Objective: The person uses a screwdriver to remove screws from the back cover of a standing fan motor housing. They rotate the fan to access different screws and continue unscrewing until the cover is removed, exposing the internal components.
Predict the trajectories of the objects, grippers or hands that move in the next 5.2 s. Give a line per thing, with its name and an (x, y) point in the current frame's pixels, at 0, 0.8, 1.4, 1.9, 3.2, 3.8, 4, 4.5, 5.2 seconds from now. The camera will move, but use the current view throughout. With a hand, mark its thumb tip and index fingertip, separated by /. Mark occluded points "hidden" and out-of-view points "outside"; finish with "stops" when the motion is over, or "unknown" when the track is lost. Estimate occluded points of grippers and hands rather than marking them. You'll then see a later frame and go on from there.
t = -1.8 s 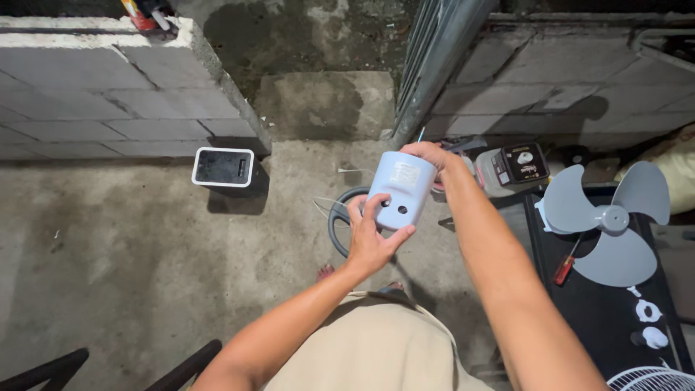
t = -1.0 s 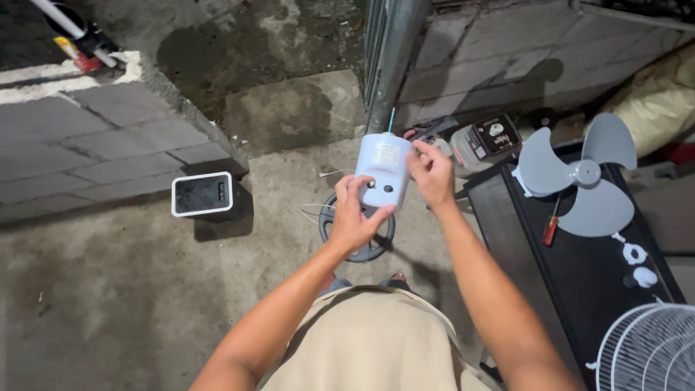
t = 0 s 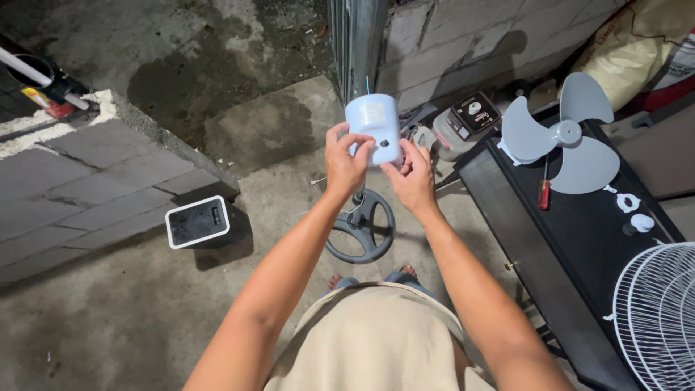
standing fan with light blue motor housing: (374, 129) (389, 110) (388, 105) (394, 101) (370, 138) stops
left hand: (370, 145)/(367, 141) (394, 99)/(359, 84) (390, 103)/(376, 90) (398, 96)/(385, 89) (373, 138)/(363, 125) (364, 162)/(353, 141) (375, 189)/(336, 146) (378, 191)/(339, 149) (377, 186)/(342, 146)
right hand: (384, 167)/(402, 142) (414, 120)/(406, 130) (407, 121)/(407, 123) (429, 121)/(415, 125) (372, 183)/(378, 182) (376, 187)/(378, 187) (378, 190)/(378, 188) (434, 190)/(436, 190) (533, 182)/(555, 180)

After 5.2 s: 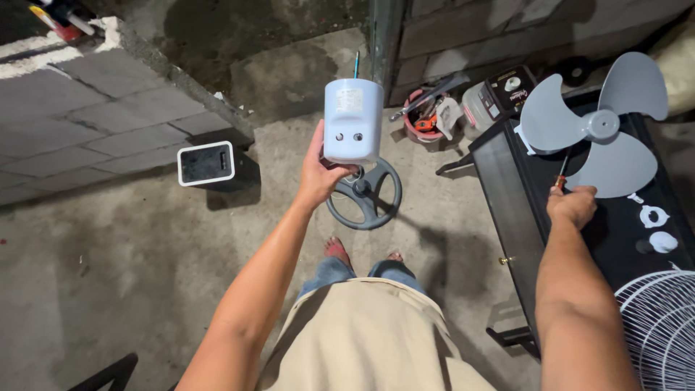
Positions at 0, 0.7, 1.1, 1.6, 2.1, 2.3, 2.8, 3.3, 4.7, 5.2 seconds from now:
standing fan with light blue motor housing: (353, 121) (365, 123) (365, 121) (368, 122) (367, 123) (367, 123) (367, 128) stops
red-handled screwdriver: (561, 179) (482, 218) (359, 225) (361, 232) (357, 235) (355, 235) (353, 236) (342, 237) stops
left hand: (353, 170)/(323, 120) (366, 173)/(333, 116) (366, 172)/(336, 111) (366, 173)/(338, 113) stops
right hand: (549, 189)/(575, 191) (469, 228)/(475, 222) (365, 233)/(375, 217) (368, 239)/(376, 220) (367, 241)/(377, 220) (365, 240)/(377, 220) (361, 240)/(373, 221) (352, 239)/(355, 222) (356, 241)/(359, 226) (354, 237)/(352, 222)

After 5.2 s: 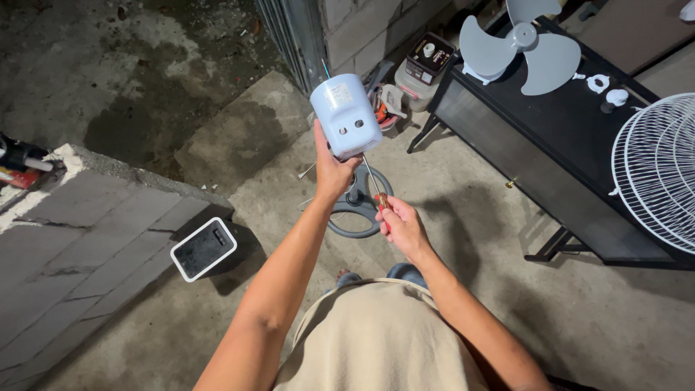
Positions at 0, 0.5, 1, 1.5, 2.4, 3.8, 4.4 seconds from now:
red-handled screwdriver: (380, 194) (377, 196) (379, 183) (378, 182) (381, 181) (376, 180) (373, 186)
left hand: (361, 159)/(316, 119) (358, 155)/(313, 118) (345, 128)/(314, 117) (348, 126)/(330, 113) (347, 122)/(337, 115) (345, 124)/(330, 112) (340, 128)/(330, 117)
right hand: (384, 210)/(375, 201) (381, 200)/(375, 197) (380, 193)/(379, 196) (380, 190)/(380, 197) (382, 179)/(382, 188) (381, 177)/(375, 190) (373, 186)/(374, 193)

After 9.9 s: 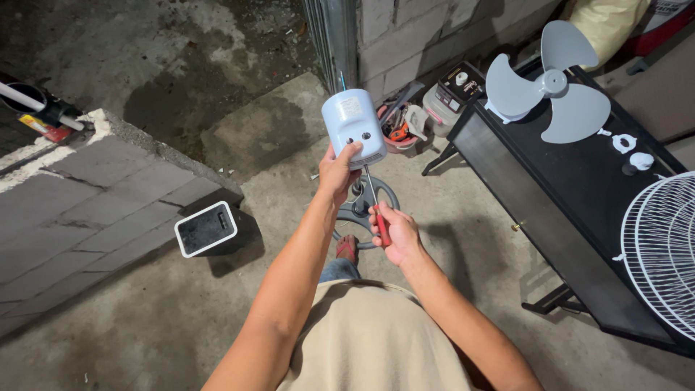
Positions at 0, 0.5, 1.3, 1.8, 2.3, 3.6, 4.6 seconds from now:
red-handled screwdriver: (377, 205) (378, 206) (376, 217) (376, 217) (376, 204) (374, 203) (376, 190)
left hand: (357, 145)/(352, 135) (358, 147)/(352, 136) (356, 154)/(353, 148) (355, 155)/(352, 151) (355, 140)/(357, 138) (357, 140)/(354, 137) (350, 131)/(351, 134)
right hand: (383, 202)/(374, 212) (384, 200)/(372, 213) (381, 210)/(374, 222) (382, 213)/(374, 223) (382, 199)/(371, 210) (380, 199)/(371, 210) (381, 185)/(376, 197)

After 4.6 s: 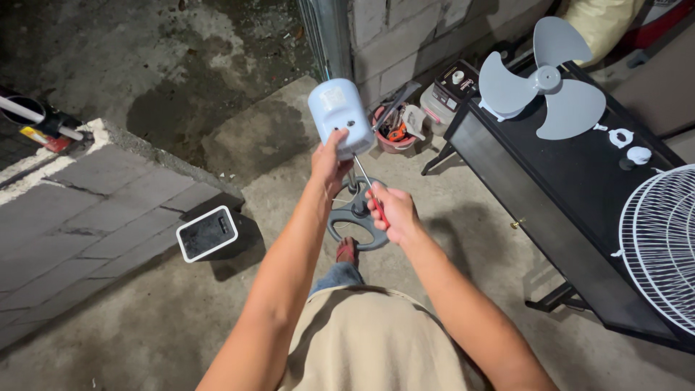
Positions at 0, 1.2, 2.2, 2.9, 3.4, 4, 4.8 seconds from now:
standing fan with light blue motor housing: (341, 117) (306, 56) (315, 70) (319, 72) (312, 70) (312, 50) (300, 60)
red-handled screwdriver: (370, 190) (329, 109) (331, 118) (355, 101) (344, 75) (334, 46) (329, 39)
left hand: (343, 131)/(344, 133) (323, 100)/(300, 71) (328, 94)/(323, 78) (331, 94)/(326, 81) (325, 94)/(320, 86) (330, 77)/(314, 64) (329, 81)/(308, 71)
right hand: (375, 185)/(371, 197) (326, 115)/(331, 109) (329, 127)/(332, 119) (354, 107)/(361, 96) (348, 84)/(349, 75) (342, 55)/(342, 46) (341, 47)/(341, 36)

